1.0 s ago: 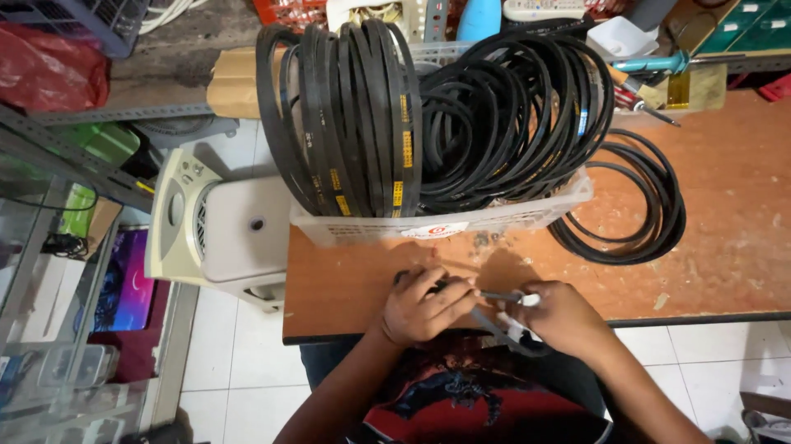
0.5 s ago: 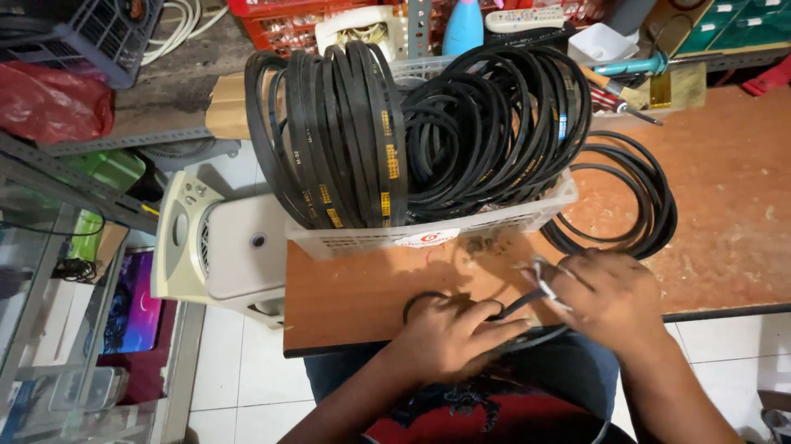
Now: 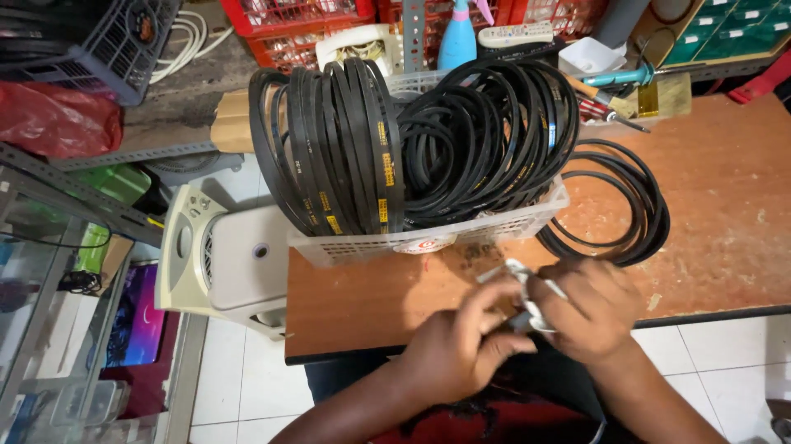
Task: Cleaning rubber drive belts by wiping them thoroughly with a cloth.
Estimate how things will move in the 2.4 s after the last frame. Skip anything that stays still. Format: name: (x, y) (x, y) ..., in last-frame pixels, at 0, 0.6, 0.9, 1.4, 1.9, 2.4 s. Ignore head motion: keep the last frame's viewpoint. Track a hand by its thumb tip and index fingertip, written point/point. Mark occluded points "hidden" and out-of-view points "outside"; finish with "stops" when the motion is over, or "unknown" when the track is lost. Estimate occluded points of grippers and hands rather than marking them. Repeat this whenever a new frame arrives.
black rubber drive belt: (519, 321) (546, 330) (593, 319) (537, 326) (546, 306) (573, 312)
small white cloth: (529, 294) (575, 262) (695, 222) (540, 273) (572, 246) (636, 215)
left hand: (525, 346)/(519, 292) (539, 366)/(541, 322) (535, 358)/(525, 377) (541, 346)/(526, 371) (516, 328)/(518, 335) (507, 360)/(510, 374)
right hand: (533, 308)/(541, 287) (568, 258)/(591, 275) (678, 193)/(691, 231) (566, 269)/(573, 271) (571, 245)/(578, 270) (627, 190)/(645, 218)

